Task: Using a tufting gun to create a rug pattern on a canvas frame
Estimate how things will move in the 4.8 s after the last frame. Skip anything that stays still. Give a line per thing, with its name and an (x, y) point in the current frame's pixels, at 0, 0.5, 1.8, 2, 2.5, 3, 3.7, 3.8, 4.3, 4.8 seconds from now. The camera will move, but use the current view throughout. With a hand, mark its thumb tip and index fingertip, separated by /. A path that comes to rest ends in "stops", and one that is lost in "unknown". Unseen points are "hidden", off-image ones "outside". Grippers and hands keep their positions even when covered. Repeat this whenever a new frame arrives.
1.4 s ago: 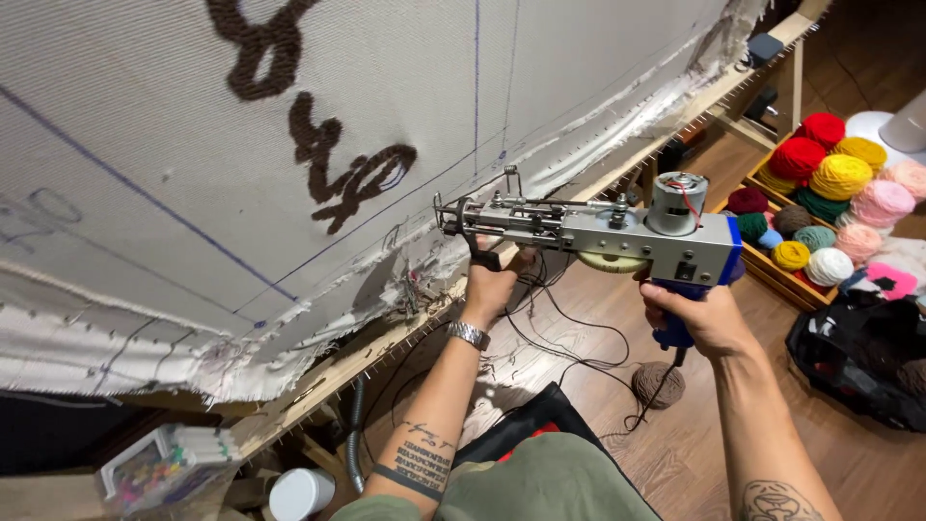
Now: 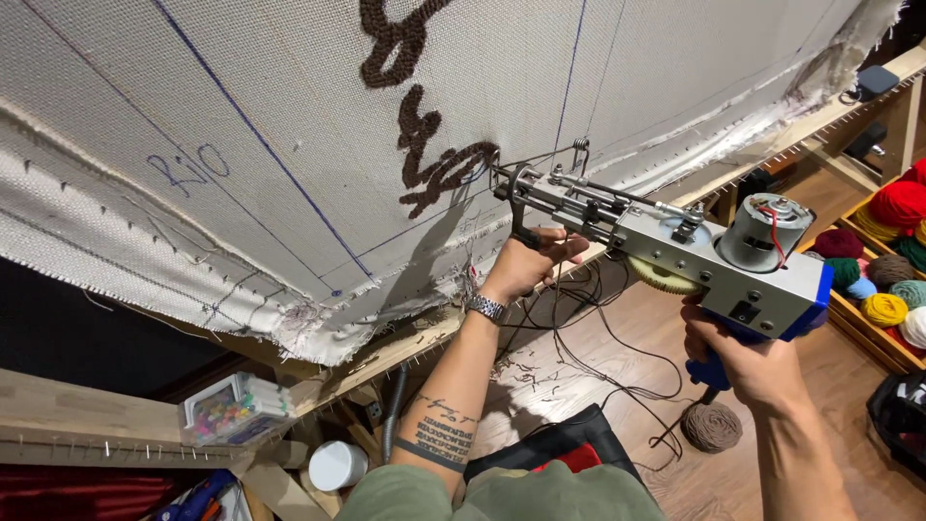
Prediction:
silver and blue tufting gun: (677, 258) (665, 248) (607, 232) (611, 227) (602, 227) (602, 224) (679, 238) (685, 240) (708, 242) (718, 242)
left hand: (575, 249)/(572, 242) (560, 244)/(562, 234) (530, 214)/(521, 218) (535, 209)/(533, 217) (530, 204)/(531, 213) (529, 198)/(533, 208) (580, 238)/(586, 236) (584, 236)/(590, 238) (598, 232)/(601, 235) (485, 175)/(495, 175)
right hand: (691, 319)/(691, 308) (672, 307)/(675, 301) (611, 289)/(620, 310) (617, 286)/(621, 290) (617, 285)/(614, 279) (616, 278)/(617, 280) (690, 305)/(697, 303) (696, 305)/(702, 303) (713, 307)/(729, 325) (731, 307)/(737, 303)

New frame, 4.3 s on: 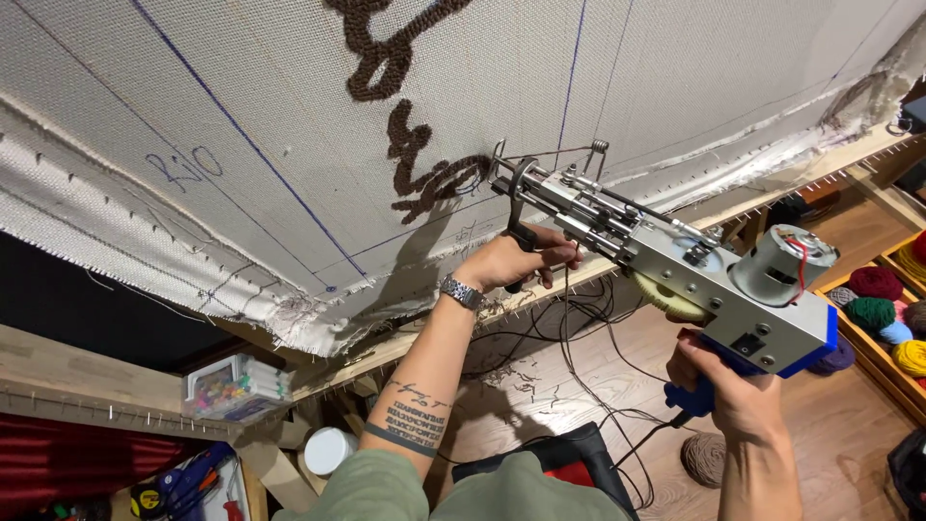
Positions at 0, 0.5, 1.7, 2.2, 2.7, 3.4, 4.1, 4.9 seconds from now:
silver and blue tufting gun: (683, 276) (698, 276) (684, 278) (672, 284) (668, 279) (649, 269) (631, 267) (580, 263)
left hand: (573, 256)/(580, 258) (469, 189)/(482, 189) (490, 209)/(496, 215) (560, 272)/(563, 259) (568, 266)/(569, 275) (563, 260)/(558, 254) (555, 255)/(545, 250) (521, 235)/(515, 229)
right hand: (682, 343)/(697, 363) (704, 345)/(711, 341) (696, 351)/(704, 346) (681, 353)/(684, 344) (679, 355)/(679, 342) (657, 343)/(665, 342) (641, 339)/(647, 333) (581, 338)/(588, 331)

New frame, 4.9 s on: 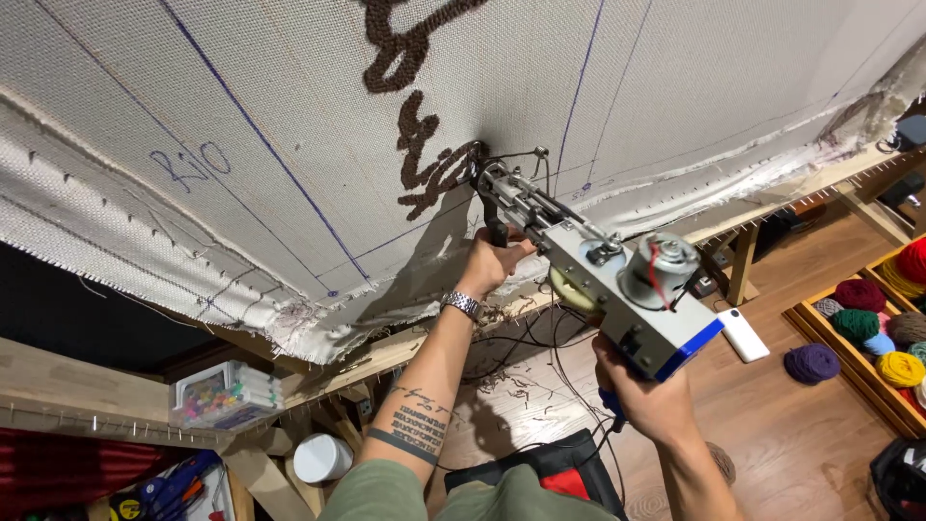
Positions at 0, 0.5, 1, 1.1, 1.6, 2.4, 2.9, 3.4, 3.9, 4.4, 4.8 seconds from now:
silver and blue tufting gun: (596, 275) (592, 262) (600, 261) (577, 271) (586, 260) (666, 291) (722, 304) (555, 298) (509, 321) (500, 315) (494, 322)
left hand: (533, 244)/(525, 237) (523, 234)/(511, 226) (524, 232)/(511, 225) (515, 235)/(498, 242) (515, 229)/(509, 222) (577, 271)/(586, 279) (608, 286)/(607, 287) (475, 315)/(470, 313) (420, 315)/(428, 333) (435, 328)/(436, 318) (432, 336)/(432, 327)
right hand: (601, 353)/(607, 346) (592, 331)/(595, 347) (589, 328)/(602, 341) (584, 348)/(589, 334) (584, 327)/(585, 336) (673, 371)/(684, 372) (734, 384)/(747, 378) (590, 251)/(569, 238) (492, 221)/(492, 182) (490, 218)/(493, 178) (486, 210)/(492, 168)

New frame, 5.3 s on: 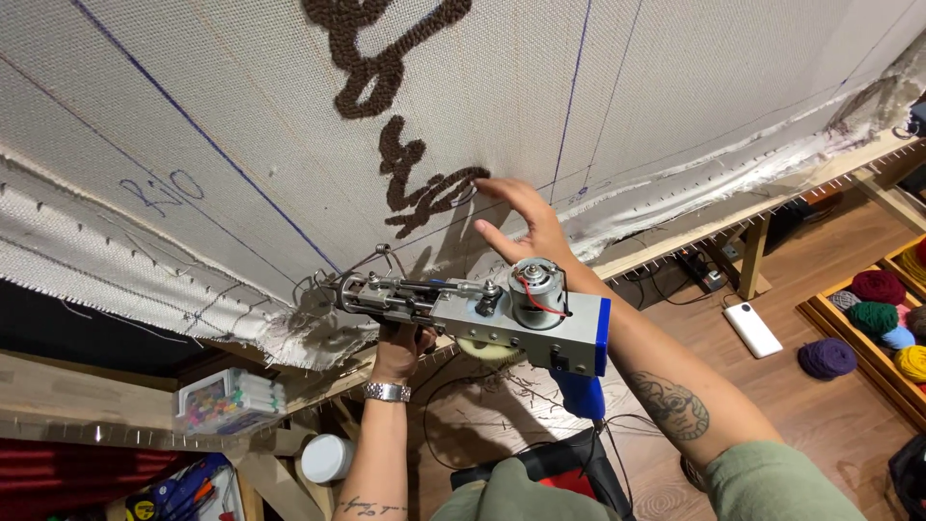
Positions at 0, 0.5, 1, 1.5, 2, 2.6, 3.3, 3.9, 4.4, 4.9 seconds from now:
silver and blue tufting gun: (492, 317) (499, 313) (521, 316) (547, 283) (623, 379) (611, 389) (597, 354) (570, 343) (563, 310) (559, 309)
left hand: (426, 323)/(430, 332) (432, 323)/(430, 316) (459, 322)/(456, 327) (461, 300)/(473, 312) (517, 376)/(522, 356) (521, 363)/(533, 349) (512, 331)/(520, 330) (509, 310)/(513, 300) (502, 275)/(498, 274) (503, 275)/(509, 263)
right hand: (475, 221)/(475, 180) (471, 218)/(472, 174) (506, 224)/(494, 200) (617, 360)/(592, 337) (633, 452)/(642, 452) (620, 468)/(631, 467) (591, 429)/(603, 424) (565, 425)/(576, 411) (551, 399)/(560, 395) (554, 393)/(558, 396)

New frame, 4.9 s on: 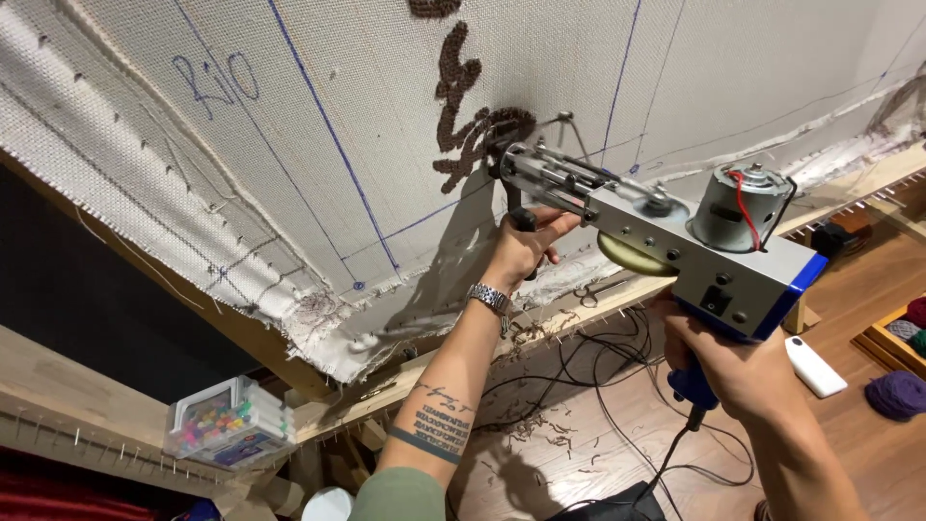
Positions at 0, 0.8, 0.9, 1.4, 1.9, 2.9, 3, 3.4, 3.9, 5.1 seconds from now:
silver and blue tufting gun: (654, 234) (756, 292) (782, 298) (797, 292) (786, 300) (751, 290) (752, 289) (738, 271) (724, 263) (669, 241)
left hand: (571, 222)/(576, 212) (649, 281)/(652, 282) (653, 280)/(656, 275) (509, 175)/(529, 176) (522, 187)/(526, 183) (619, 281)/(620, 269) (628, 272)/(620, 286) (627, 272)/(630, 272) (619, 267)/(620, 269) (578, 232)/(579, 233)
right hand: (671, 314)/(673, 324) (793, 391)/(789, 375) (806, 395)/(798, 372) (812, 376)/(793, 346) (807, 392)/(804, 378) (779, 384)/(780, 370) (780, 381)/(772, 359) (770, 364)/(773, 353) (758, 353)/(751, 334) (684, 326)/(685, 315)

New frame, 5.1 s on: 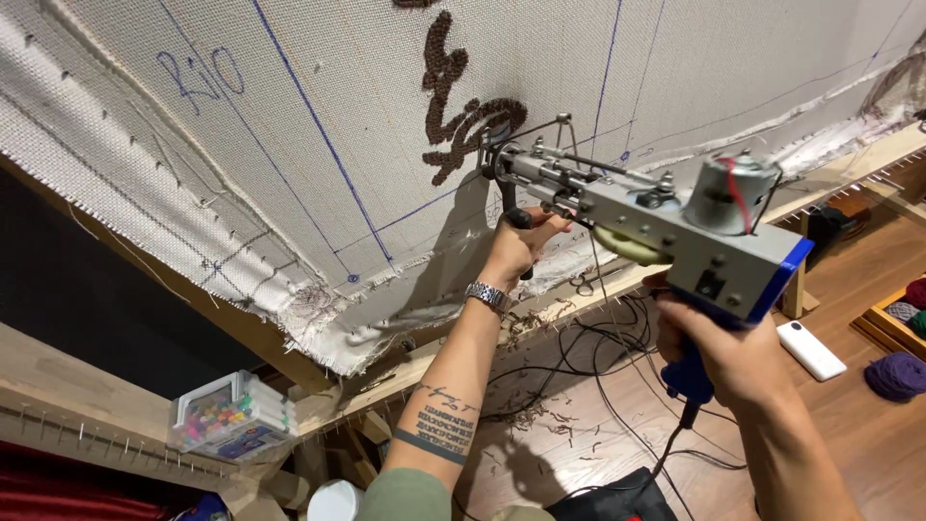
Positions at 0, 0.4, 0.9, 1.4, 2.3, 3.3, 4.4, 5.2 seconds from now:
silver and blue tufting gun: (651, 226) (700, 242) (708, 246) (698, 240) (628, 226) (706, 261) (705, 254) (654, 232)
left hand: (565, 220)/(566, 222) (594, 233)/(577, 243) (598, 240)/(589, 242) (592, 233)/(582, 236) (555, 212)/(550, 218) (606, 253)/(606, 254) (607, 264)/(609, 268) (591, 234)/(593, 238)
right hand: (664, 308)/(666, 297) (721, 324)/(720, 318) (731, 328)/(716, 316) (718, 321)/(709, 310) (650, 312)/(672, 288) (737, 353)/(730, 339) (736, 341)/(736, 333) (680, 312)/(676, 292)

